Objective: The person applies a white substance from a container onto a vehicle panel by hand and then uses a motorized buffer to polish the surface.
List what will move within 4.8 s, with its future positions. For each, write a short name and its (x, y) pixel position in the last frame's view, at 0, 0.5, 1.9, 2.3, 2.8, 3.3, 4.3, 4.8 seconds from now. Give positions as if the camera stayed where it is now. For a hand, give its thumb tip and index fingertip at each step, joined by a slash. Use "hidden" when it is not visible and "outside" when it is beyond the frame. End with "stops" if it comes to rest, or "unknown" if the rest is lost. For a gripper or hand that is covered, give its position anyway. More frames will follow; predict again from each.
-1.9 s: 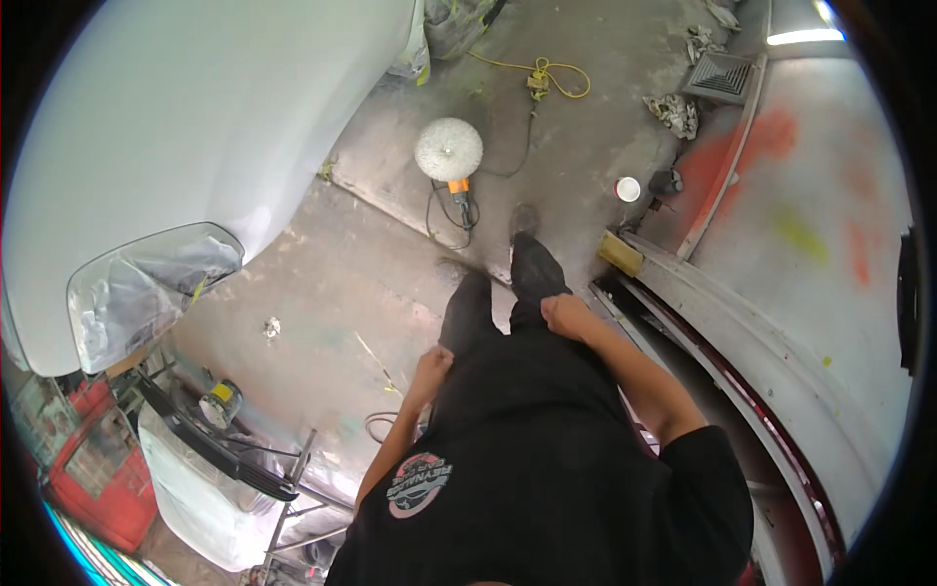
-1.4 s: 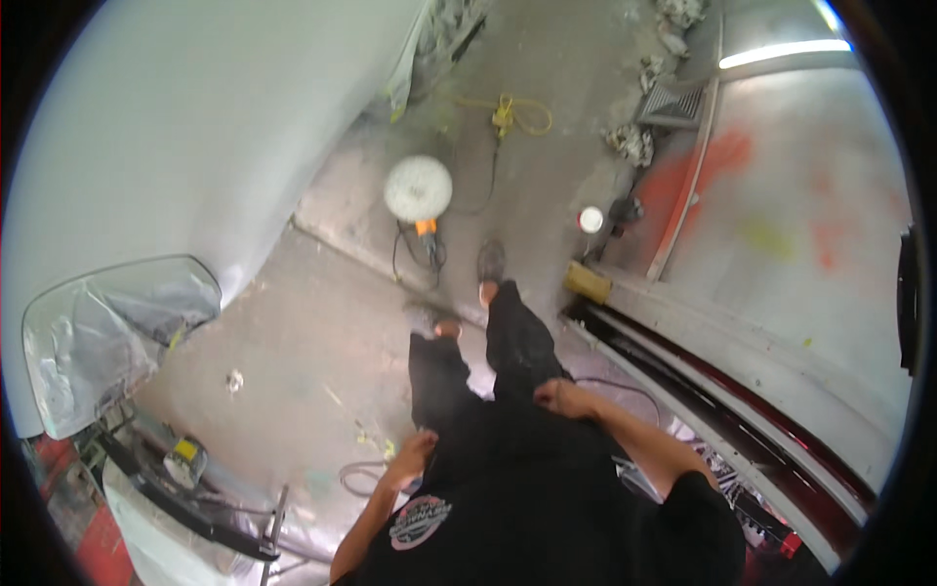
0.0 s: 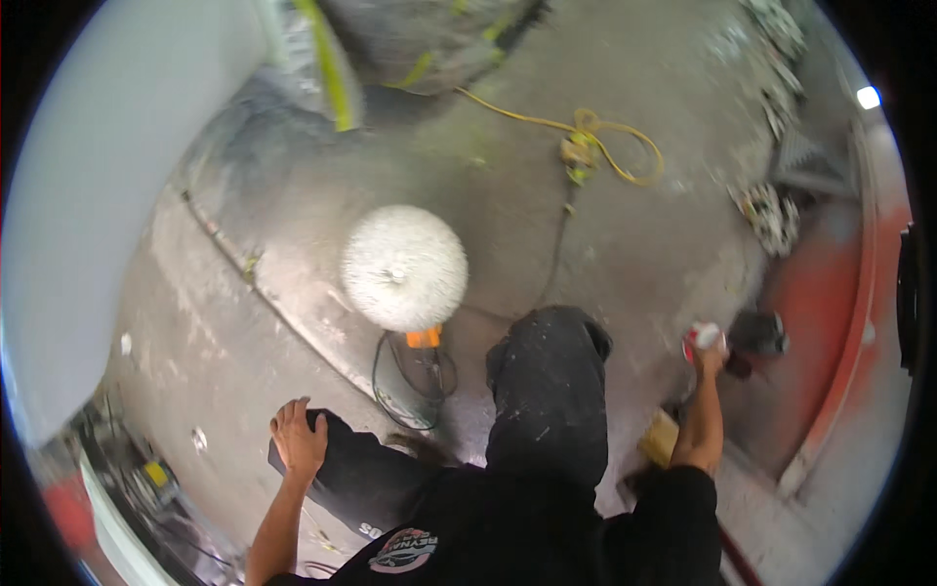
red and white tub of polishing compound: (703, 340) (641, 243) (321, 357) (297, 375) (267, 414) (276, 417) (246, 393) (243, 397)
left hand: (318, 419)/(304, 400) (389, 384)/(365, 349) (277, 347)/(319, 306) (257, 362)/(295, 319) (236, 395)/(265, 350) (241, 399)/(273, 355) (216, 386)/(244, 335) (216, 393)/(238, 343)
right hand: (686, 339)/(719, 327) (637, 267)/(664, 212) (391, 377)/(347, 358) unknown

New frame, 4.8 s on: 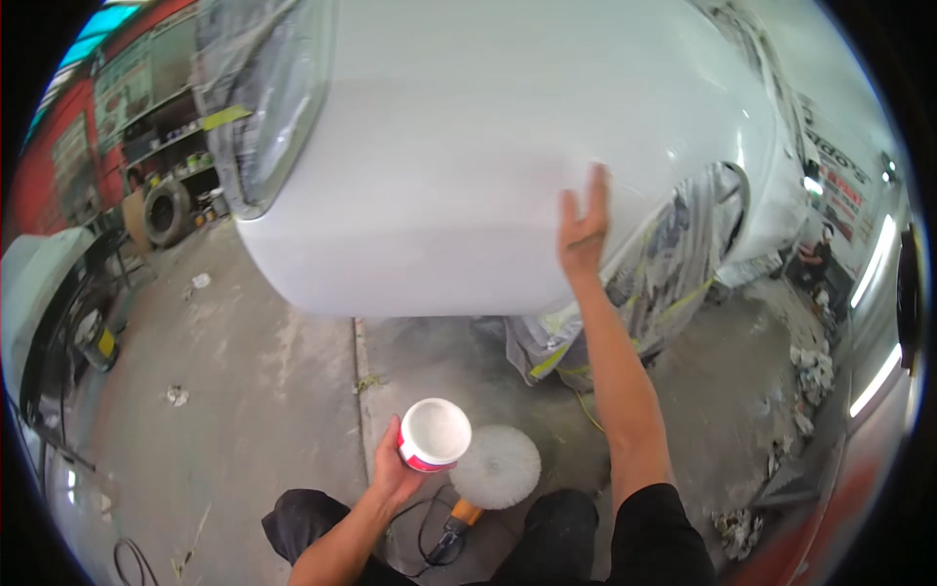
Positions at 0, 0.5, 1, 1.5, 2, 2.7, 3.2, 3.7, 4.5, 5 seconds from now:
red and white tub of polishing compound: (435, 435) (430, 433) (429, 432) (410, 426) (424, 427) (417, 427) (407, 429) (400, 440) (415, 445) (432, 440)
left hand: (391, 418)/(431, 413) (388, 417)/(425, 411) (391, 415)/(427, 410) (372, 411)/(414, 401) (381, 412)/(421, 404) (374, 412)/(413, 402) (364, 413)/(406, 406) (360, 422)/(399, 418) (375, 428)/(412, 423) (392, 423)/(427, 417)
right hand: (566, 195)/(594, 167) (383, 177)/(396, 126) (360, 261)/(352, 209) (424, 455)/(411, 423) (500, 231)/(510, 189) (330, 297)/(314, 241) (535, 233)/(562, 200) (634, 183)/(658, 170) (603, 228)/(629, 203) (438, 222)/(454, 173)

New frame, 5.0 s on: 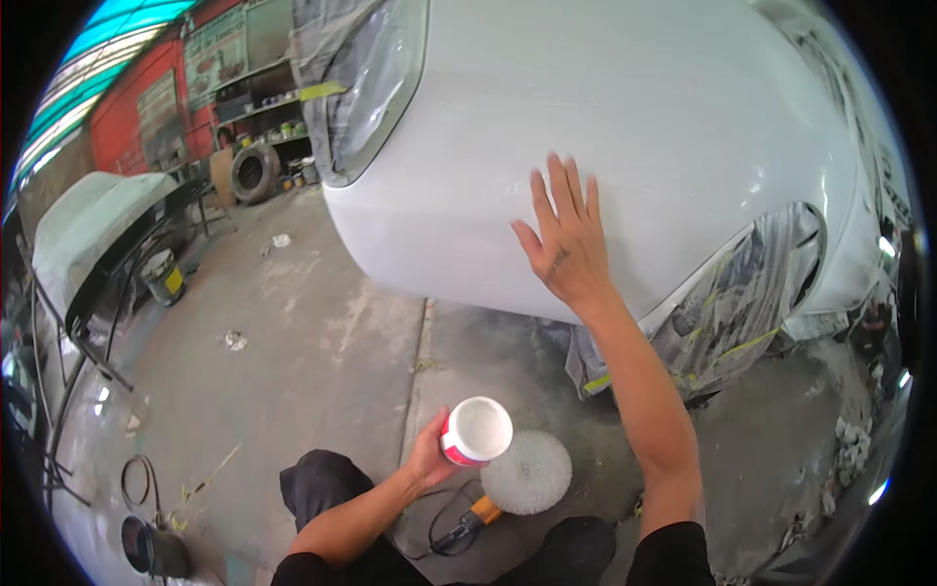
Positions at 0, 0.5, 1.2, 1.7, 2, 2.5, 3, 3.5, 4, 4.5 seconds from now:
red and white tub of polishing compound: (476, 431) (465, 420) (467, 426) (463, 429) (470, 427) (471, 424) (452, 406) (463, 417) (465, 419) (474, 423)
left hand: (441, 406)/(477, 408) (427, 396)/(467, 394) (432, 400)/(467, 401) (428, 401)/(465, 403) (432, 402)/(469, 403) (438, 401)/(469, 399) (410, 389)/(447, 385) (431, 393)/(464, 394) (427, 395)/(465, 395) (435, 399)/(470, 402)
right hand: (521, 218)/(542, 173) (482, 389)/(489, 343) (479, 463)/(466, 437) (567, 348)/(580, 311) (551, 322)/(560, 281) (422, 287)/(399, 257) (545, 342)/(522, 321) (485, 452)/(469, 430) (602, 315)/(627, 279) (522, 315)/(549, 304)

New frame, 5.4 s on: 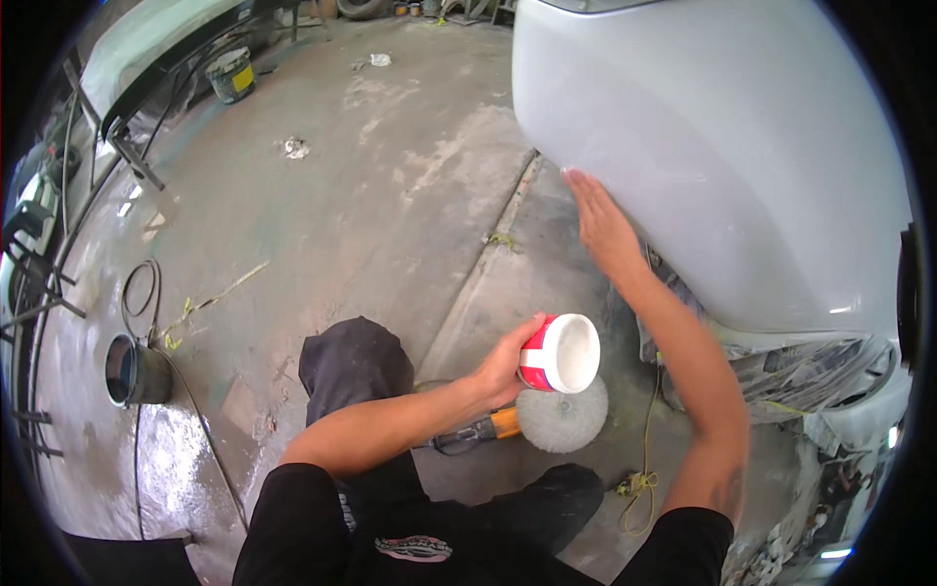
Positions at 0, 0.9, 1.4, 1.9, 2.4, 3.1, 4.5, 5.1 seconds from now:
red and white tub of polishing compound: (559, 353) (560, 342) (556, 337) (609, 409) (629, 540) outside hidden outside
orange electric buffer with white wool pad: (515, 420) (515, 420) (515, 420) (515, 420) (515, 420) (509, 417) (510, 414) (531, 435)
left hand: (540, 315)/(567, 326) (529, 302)/(557, 317) (518, 294)/(550, 307) (567, 341)/(591, 360) (650, 493)/(643, 487) (500, 417)/(503, 384) (512, 399)/(510, 399) (549, 412)/(564, 387)
right hand: (588, 222)/(572, 185) (580, 199)/(572, 153) (628, 261)/(628, 219) (584, 422)/(636, 390) (620, 546)/(601, 551) outside (598, 414)/(626, 417) (610, 445)/(614, 454)

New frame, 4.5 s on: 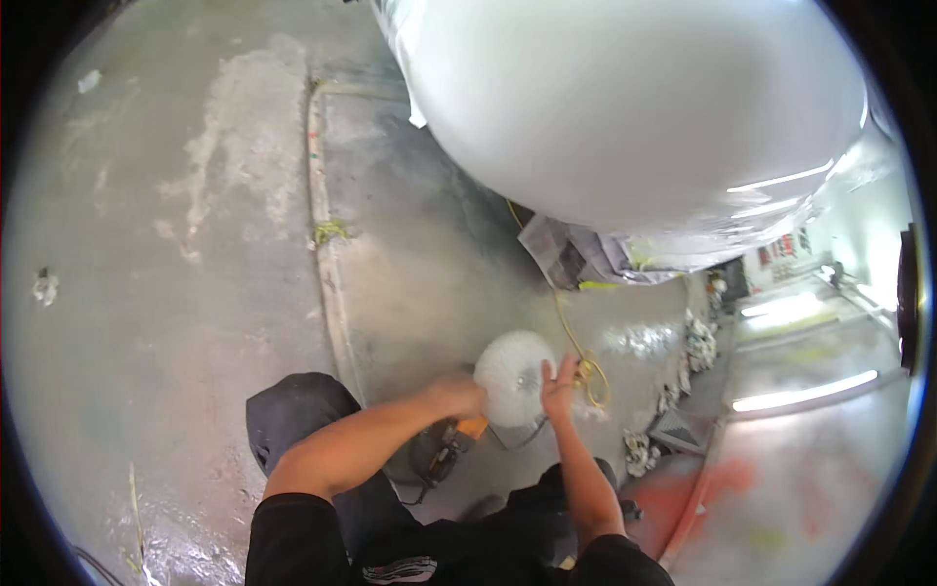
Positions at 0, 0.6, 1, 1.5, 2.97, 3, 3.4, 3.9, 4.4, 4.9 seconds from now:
orange electric buffer with white wool pad: (477, 419) (495, 411) (494, 414) (485, 417) (496, 427) (494, 426) (482, 419) (466, 416) (471, 423) (510, 401)
left hand: (474, 411)/(468, 408) (500, 386)/(492, 352) (495, 381)/(488, 361) (502, 377)/(487, 363) (504, 382)/(488, 364) (510, 386)/(495, 367) (499, 380)/(486, 364) (460, 399)/(444, 384) (466, 443)/(460, 424) (524, 418)/(501, 395)
right hand: (545, 362)/(568, 348) (584, 391)/(583, 388) (587, 422)/(591, 418) (574, 380)/(565, 380) (524, 418)/(533, 401) (532, 429)/(537, 410) (556, 384)/(550, 379) (522, 368)/(529, 361) (495, 383)/(501, 367) (645, 441)/(652, 424)

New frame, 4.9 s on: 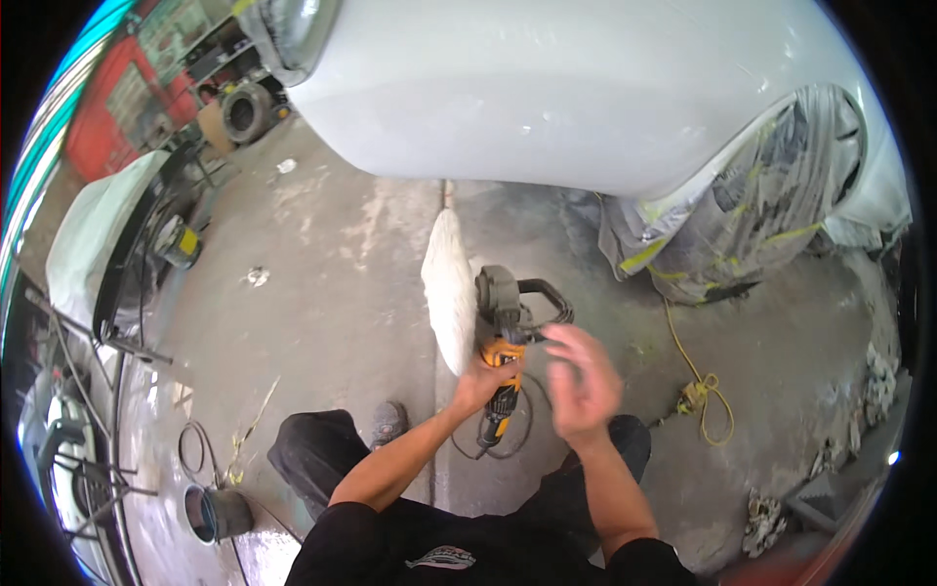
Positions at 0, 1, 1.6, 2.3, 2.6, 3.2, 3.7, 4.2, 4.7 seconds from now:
orange electric buffer with white wool pad: (498, 340) (457, 289) (545, 253) (436, 250) (555, 256) (544, 241) (639, 226) (638, 236) (565, 248)
left hand: (519, 367)/(509, 347) (521, 348)/(505, 311) (564, 302)/(548, 275) (372, 272)/(372, 282) (558, 259)/(531, 273) (581, 249)/(532, 254) (710, 233)/(667, 214) (704, 261)/(679, 248) (622, 264)/(594, 266)
right hand: (558, 364)/(557, 337) (505, 376)/(514, 363) (513, 332)/(526, 322) (473, 320)/(482, 308) (524, 319)/(533, 316) (512, 312)/(519, 304) (545, 295)/(546, 307) (528, 297)/(528, 311) (494, 323)/(494, 320)

